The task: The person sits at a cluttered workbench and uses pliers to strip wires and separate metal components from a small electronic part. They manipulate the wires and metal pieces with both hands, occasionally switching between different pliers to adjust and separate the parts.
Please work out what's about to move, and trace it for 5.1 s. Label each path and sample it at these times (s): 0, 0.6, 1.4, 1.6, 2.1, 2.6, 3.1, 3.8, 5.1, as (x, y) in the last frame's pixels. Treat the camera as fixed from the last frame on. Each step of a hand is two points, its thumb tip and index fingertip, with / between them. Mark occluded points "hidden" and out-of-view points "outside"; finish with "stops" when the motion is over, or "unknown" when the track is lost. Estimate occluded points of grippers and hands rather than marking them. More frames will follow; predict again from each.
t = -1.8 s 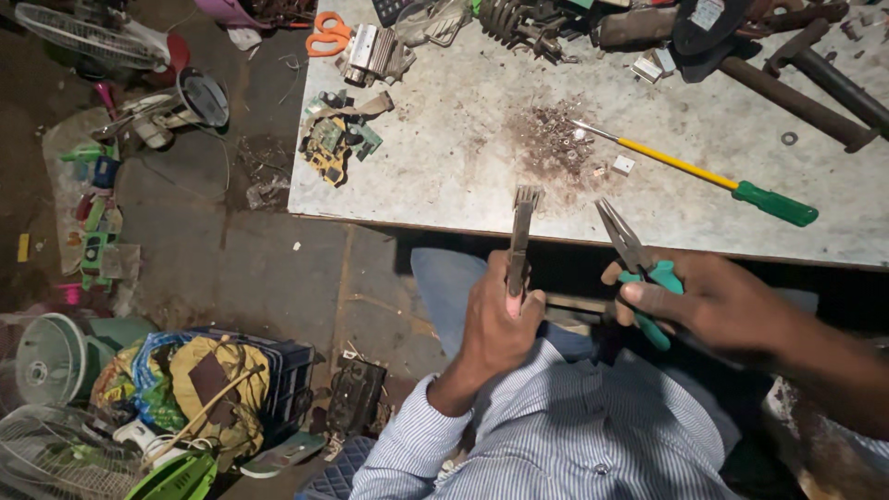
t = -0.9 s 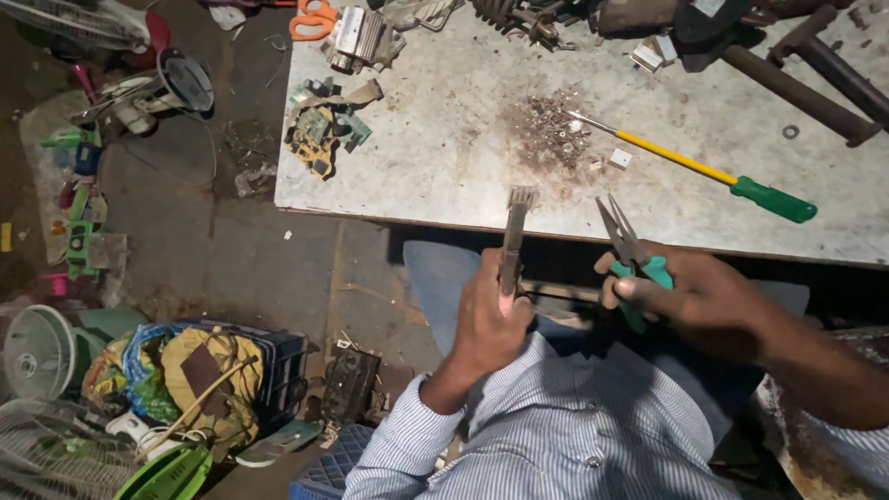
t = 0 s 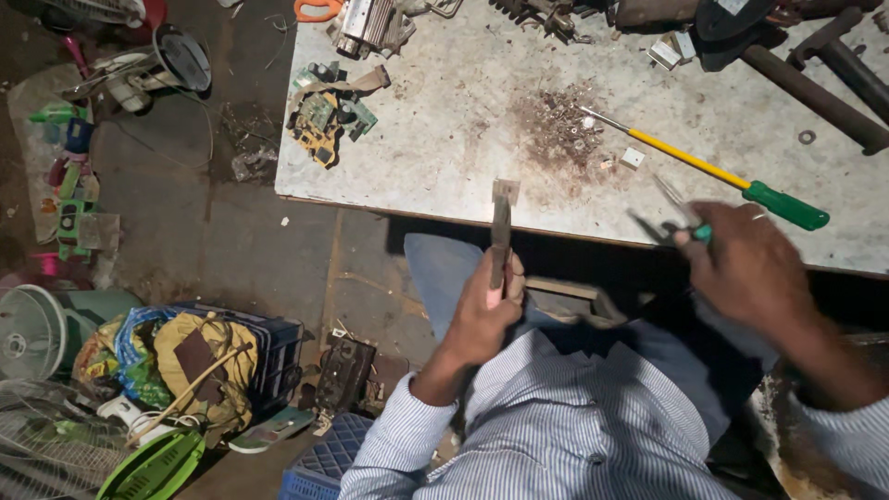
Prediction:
pink and red handled pliers: (499, 247) (493, 266) (541, 302) (511, 302) (478, 290) (471, 269) (456, 272) (483, 286) (598, 248)
teal handled needle-nose pliers: (693, 222) (733, 167) (754, 147) stops
small finned metal heat sink: (506, 190) (500, 203) (581, 235) (603, 170) (542, 131) (421, 3) outside stops
small finned metal heat sink: (632, 158) (632, 158) (632, 158) hidden hidden hidden hidden (651, 127) (659, 201)
left hand: (516, 302)/(514, 279) (471, 316)/(508, 308) (500, 350)/(531, 378) (489, 338)/(507, 361) (486, 314)/(500, 309) (494, 275)/(497, 285) (484, 275)/(494, 278) (482, 320)/(495, 281) (587, 302)/(595, 241)
right hand: (678, 241)/(696, 213) (718, 189)/(759, 163) (587, 231)/(571, 224) (609, 181)/(588, 154) (563, 129)/(529, 104) (417, 20)/outside (413, 10)/outside (655, 145)/(646, 110) (658, 208)/(685, 188)

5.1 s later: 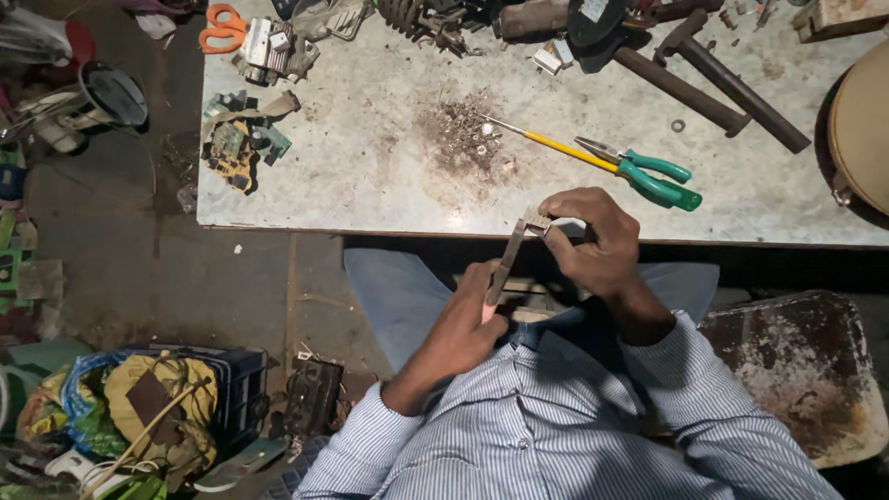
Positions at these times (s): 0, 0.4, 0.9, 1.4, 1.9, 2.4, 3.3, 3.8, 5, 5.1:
pink and red handled pliers: (504, 268) (508, 272) (466, 307) (396, 344) (410, 346) (410, 369) (448, 374) (432, 363) (432, 306) (432, 301)
small finned metal heat sink: (536, 222) (539, 228) (573, 217) (577, 193) (570, 194) (566, 196) (595, 182) (595, 191) (562, 179) (563, 179)
left hand: (500, 320)/(502, 261) (502, 325)/(502, 264) (477, 363)/(470, 334) (419, 397)/(405, 340) (427, 392)/(422, 357) (423, 408)/(406, 361) (459, 428)/(455, 375) (442, 410)/(440, 377) (446, 352)/(445, 314) (447, 348)/(447, 307)
right hand: (546, 226)/(559, 207) (551, 231)/(561, 217) (569, 215)/(589, 204) (573, 195)/(593, 177) (567, 197)/(584, 180) (566, 197)/(580, 180) (582, 176)/(594, 166) (582, 184)/(593, 175) (561, 178)/(569, 171) (564, 179)/(571, 171)

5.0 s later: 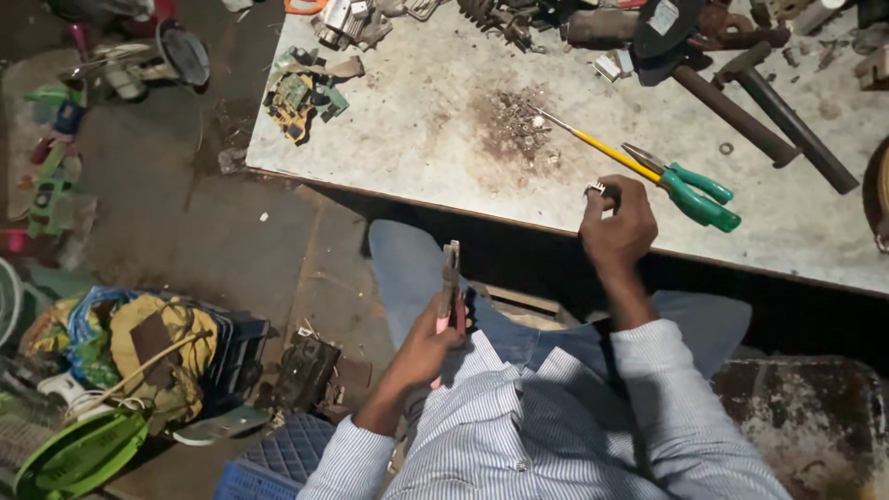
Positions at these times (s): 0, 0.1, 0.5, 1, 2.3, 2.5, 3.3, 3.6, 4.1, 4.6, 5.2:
pink and red handled pliers: (451, 292) (452, 287) (455, 286) (445, 289) (495, 259) (506, 261) (522, 265) (527, 273) (531, 266) (534, 269) (526, 269)
small finned metal heat sink: (596, 190) (596, 191) (603, 193) (603, 193) (562, 221) (559, 215) (563, 220) (565, 224) (561, 228) (566, 224) (556, 220)
left hand: (457, 336)/(462, 301) (459, 333)/(465, 296) (458, 334)/(473, 290) (444, 338)/(462, 297) (489, 305)/(500, 261) (496, 306)/(507, 261) (507, 312)/(524, 261) (507, 325)/(535, 276) (516, 321)/(543, 282) (520, 320)/(558, 257) (517, 319)/(546, 287)
right hand: (594, 191)/(603, 184) (597, 191)/(605, 184) (604, 195)/(611, 187) (604, 195)/(611, 187) (566, 225)/(571, 211) (564, 224)/(568, 212) (570, 227)/(571, 210) (575, 219)/(568, 209) (576, 223)/(570, 215) (582, 217)/(571, 207) (557, 225)/(568, 199)

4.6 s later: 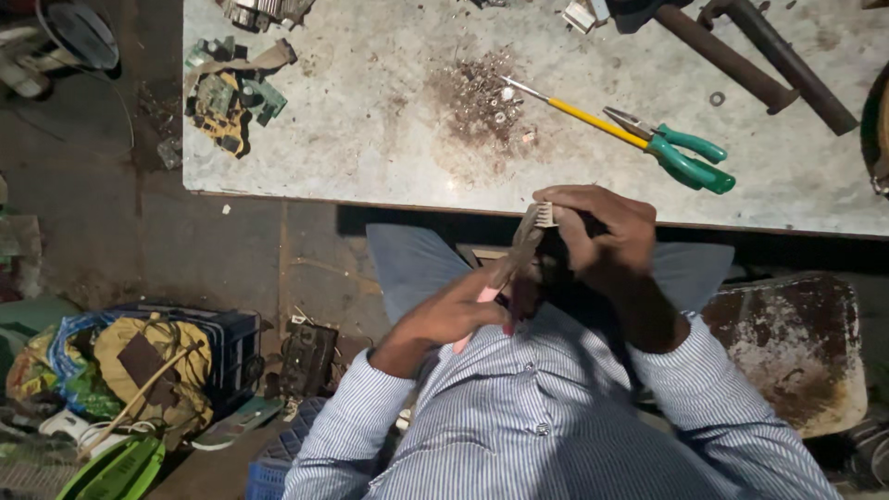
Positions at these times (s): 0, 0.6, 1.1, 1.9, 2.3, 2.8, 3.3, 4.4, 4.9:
pink and red handled pliers: (514, 264) (506, 258) (509, 259) (513, 255) (511, 255) (508, 245) (496, 238) (480, 225) (478, 233)
teal handled needle-nose pliers: (656, 135) (656, 135) (656, 135) (656, 135) (656, 135) (656, 135) (655, 132) (577, 225) (605, 207)
small finned metal heat sink: (545, 214) (533, 208) (530, 211) (536, 208) (532, 206) (507, 192) (491, 184) (496, 174) (504, 181)
left hand: (505, 323)/(539, 246) (502, 315)/(528, 274) (503, 316)/(533, 272) (504, 317)/(535, 281) (523, 309)/(534, 288) (527, 292)/(533, 275) (520, 280)/(520, 261) (515, 263)/(506, 243) (496, 278)/(495, 273)
right hand: (562, 207)/(549, 196) (535, 221)/(545, 192) (535, 226)/(545, 201) (539, 226)/(554, 200) (536, 227)/(547, 195) (606, 198)/(619, 159) (656, 159)/(679, 125) (568, 243)/(551, 236) (599, 223)/(584, 194)

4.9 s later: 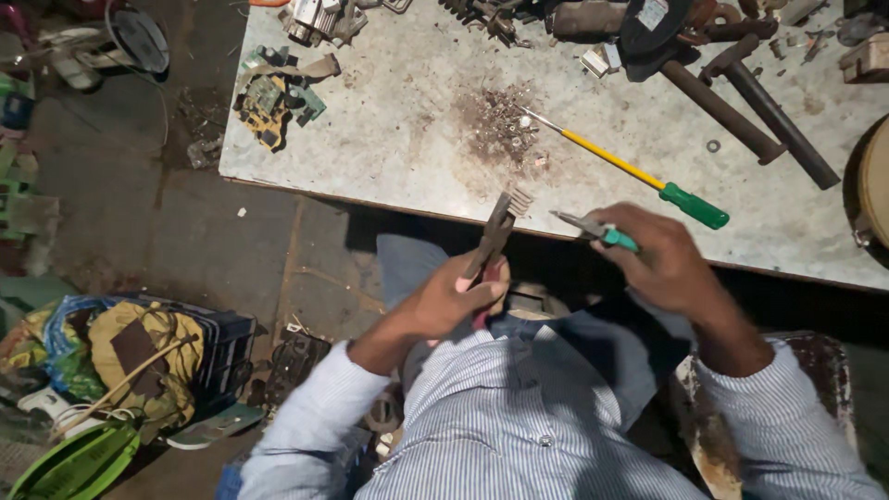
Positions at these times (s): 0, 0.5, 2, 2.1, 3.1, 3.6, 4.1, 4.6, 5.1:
pink and red handled pliers: (489, 246) (498, 287) (495, 306) (498, 306) (497, 288) (492, 276) (488, 258) (486, 253) (481, 266)
teal handled needle-nose pliers: (607, 233) (624, 209) (643, 251) (644, 255) (633, 251) (613, 267) (584, 289) (564, 306) (529, 312)
small finned metal heat sink: (518, 201) (539, 237) (561, 275) (565, 277) (566, 271) (547, 244) (538, 222) (509, 209) (493, 233)
left hand: (502, 289)/(500, 285) (484, 322)/(501, 337) (481, 356)/(482, 356) (482, 361)/(479, 359) (477, 328)/(481, 286) (480, 329)/(468, 309) (484, 286)/(480, 259) (507, 287)/(500, 262) (510, 282)/(500, 260)
right hand: (601, 247)/(589, 219) (639, 185)/(633, 163) (693, 192)/(688, 195) (681, 196)/(688, 195) (633, 266)/(635, 245) (613, 286)/(608, 283) (578, 301)/(557, 298) (562, 333)/(531, 335) (531, 338)/(501, 342)

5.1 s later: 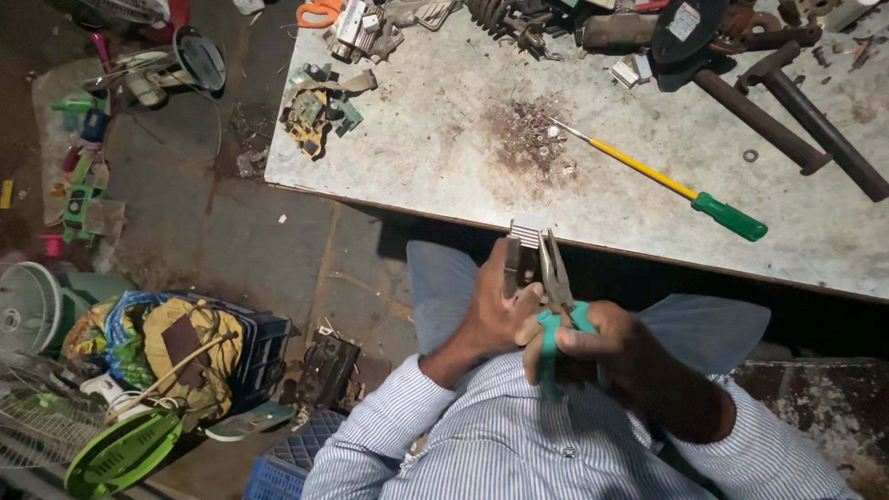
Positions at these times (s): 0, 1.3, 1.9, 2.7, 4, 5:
pink and red handled pliers: (513, 267) (476, 255) (488, 237) (456, 170) (480, 260) (480, 277)
teal handled needle-nose pliers: (561, 306) (535, 355) (534, 302) (479, 253) (647, 152) (622, 177)
small finned metal heat sink: (525, 235) (490, 280) (499, 225) (464, 151) (531, 201) (542, 229)
left hand: (541, 284)/(531, 262) (504, 231)/(485, 221) (511, 224)/(482, 209) (510, 207)/(484, 195) (476, 302)/(480, 303) (467, 313)/(458, 334)
right hand: (562, 339)/(531, 344) (549, 378)/(520, 395) (517, 322)/(513, 345) (464, 257)/(443, 285) (712, 122)/(648, 93) (667, 130)/(629, 121)

